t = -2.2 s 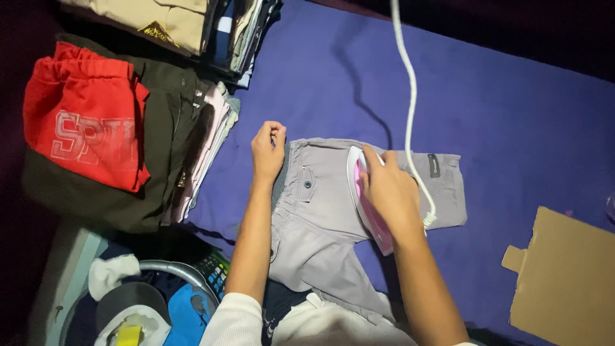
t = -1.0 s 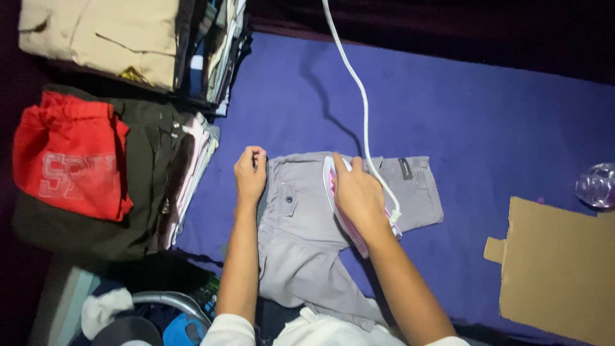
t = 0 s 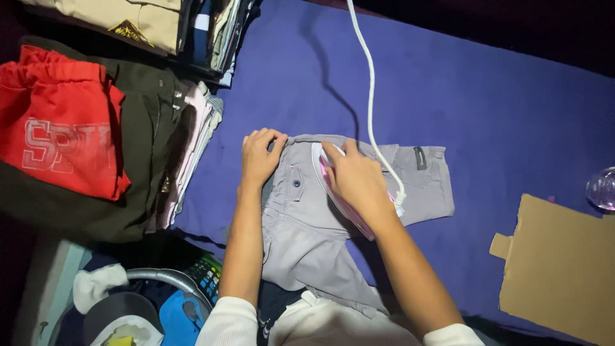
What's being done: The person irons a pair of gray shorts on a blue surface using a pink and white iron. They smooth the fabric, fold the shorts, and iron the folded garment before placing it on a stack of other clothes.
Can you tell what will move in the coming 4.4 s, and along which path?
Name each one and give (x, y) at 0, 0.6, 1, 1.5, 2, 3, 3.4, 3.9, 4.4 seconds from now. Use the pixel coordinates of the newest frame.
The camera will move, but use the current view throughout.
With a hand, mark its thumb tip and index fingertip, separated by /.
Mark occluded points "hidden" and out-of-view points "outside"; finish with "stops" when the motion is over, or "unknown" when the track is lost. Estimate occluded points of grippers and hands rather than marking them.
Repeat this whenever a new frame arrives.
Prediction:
pink and white iron: (350, 190) (335, 188) (385, 211) (365, 191) (351, 176) (404, 208) (496, 218) (490, 219) (422, 215)
right hand: (326, 172)/(325, 143) (318, 169)/(316, 140) (371, 190)/(376, 158) (355, 166)/(358, 137) (344, 152)/(345, 122) (375, 204)/(360, 171) (469, 216)/(453, 187) (458, 221)/(440, 196) (388, 219)/(369, 199)

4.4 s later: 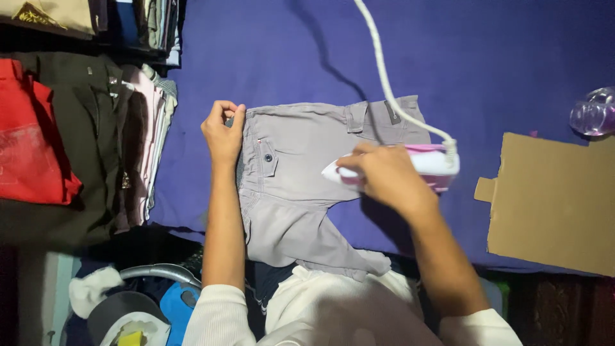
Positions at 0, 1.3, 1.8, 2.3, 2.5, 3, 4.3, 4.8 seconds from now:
pink and white iron: (394, 171) (476, 15) (467, 26) (478, 33) stops
gray shorts: (309, 183) (309, 183) (309, 183) (310, 180) (306, 183) (262, 83) (317, 204) (295, 172)
left hand: (241, 106)/(234, 110) (234, 98)/(228, 105) (211, 138)/(193, 128) (233, 248)/(234, 247) (229, 251)/(231, 241) (144, 189)/(69, 132) (245, 252)/(248, 241) (237, 252)/(251, 230)
right hand: (361, 180)/(340, 162) (480, 20)/(528, 3) (449, 63)/(478, 32) (316, 119)/(326, 104) (335, 116)/(346, 114) (466, 28)/(487, 19) (398, 137)/(400, 118) (374, 131)/(398, 100)

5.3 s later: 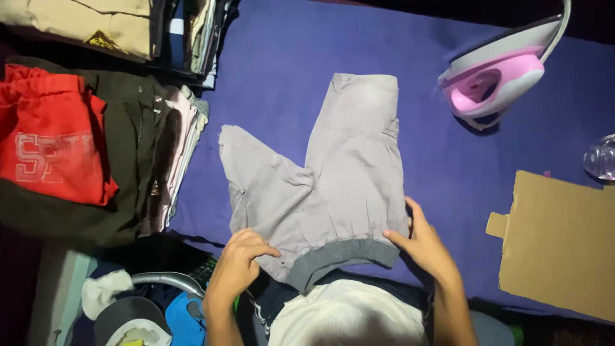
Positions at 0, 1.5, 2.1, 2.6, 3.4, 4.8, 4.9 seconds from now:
gray shorts: (325, 194) (354, 199) (356, 196) (349, 171) (346, 182) (359, 155) (360, 156)
left hand: (253, 262)/(274, 252) (342, 293)/(359, 279) (347, 102)/(327, 80) (270, 86)/(258, 84) (254, 226)/(244, 227) (290, 114)/(275, 105) (289, 117)/(278, 113)
right hand: (387, 232)/(404, 199) (445, 200)/(448, 190) (447, 210)/(457, 200) (451, 157)/(471, 139) (416, 255)/(405, 235) (438, 194)/(458, 180) (439, 194)/(458, 180)

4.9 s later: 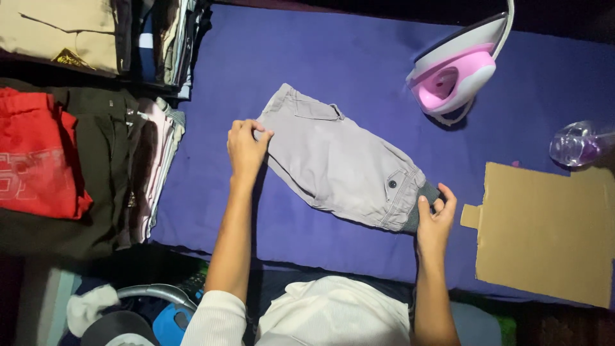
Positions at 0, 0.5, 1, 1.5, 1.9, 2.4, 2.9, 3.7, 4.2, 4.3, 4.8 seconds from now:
gray shorts: (343, 165) (342, 161) (332, 160) (333, 162) (343, 181) (329, 183) stops
left hand: (270, 132)/(259, 129) (260, 126)/(255, 117) (366, 168)/(366, 139) (353, 160)/(348, 128) (353, 182)/(360, 152) (277, 143)/(265, 138) (261, 122)/(259, 127) (268, 124)/(263, 132) (260, 123)/(259, 132) stops
right hand: (421, 198)/(439, 183) (420, 196)/(442, 182) (402, 180)/(411, 168) (400, 176)/(414, 162) (405, 205)/(416, 211) (370, 184)/(379, 166) (366, 166)/(373, 158) (330, 235)/(335, 232) (328, 244)/(333, 242) (328, 245)/(332, 242) (304, 240)/(305, 220)

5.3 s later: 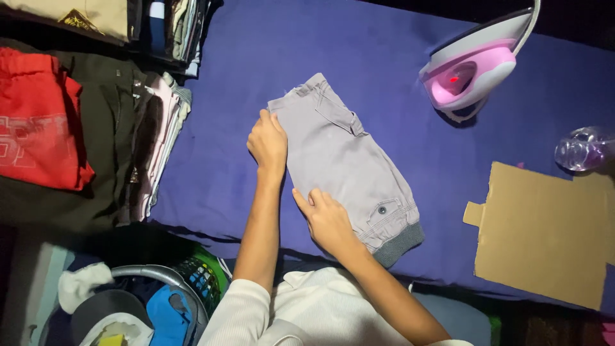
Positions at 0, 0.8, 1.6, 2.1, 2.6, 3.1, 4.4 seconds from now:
pink and white iron: (471, 67) (471, 67) (471, 67) (476, 63) (407, 128) (347, 159) (334, 183)
left hand: (274, 114)/(268, 120) (343, 139)/(335, 110) (326, 130)/(314, 104) (301, 173)/(286, 165) (311, 197)/(305, 191) (310, 202)/(307, 199) (305, 198)/(300, 193)
right hand: (308, 214)/(294, 191) (322, 204)/(332, 171) (399, 150)/(415, 134) (470, 74)/(509, 66) (401, 110)/(414, 83) (337, 154)/(337, 124) (313, 174)/(319, 147)

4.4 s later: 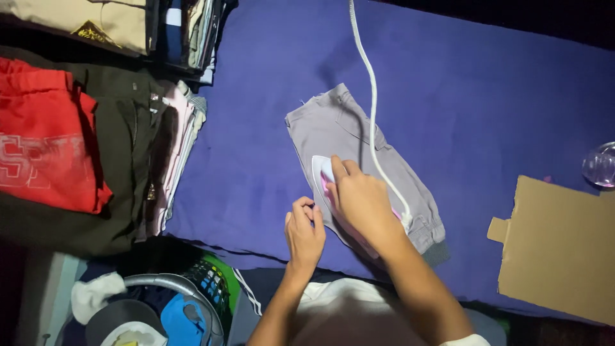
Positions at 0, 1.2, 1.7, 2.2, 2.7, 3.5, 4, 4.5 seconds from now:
pink and white iron: (356, 204) (339, 177) (352, 190) (340, 184) (357, 210) (349, 190) (353, 192) (369, 190)
left hand: (317, 207)/(312, 202) (285, 112)/(280, 119) (287, 113)/(282, 117) (277, 129)/(269, 128) (296, 144)/(289, 152) (290, 140)/(283, 147) stops
right hand: (328, 186)/(335, 158) (315, 154)/(325, 127) (333, 165)/(340, 137) (321, 157)/(328, 132) (331, 188)/(338, 161) (324, 170)/(324, 146) (327, 181)/(320, 152) (339, 180)/(333, 154)

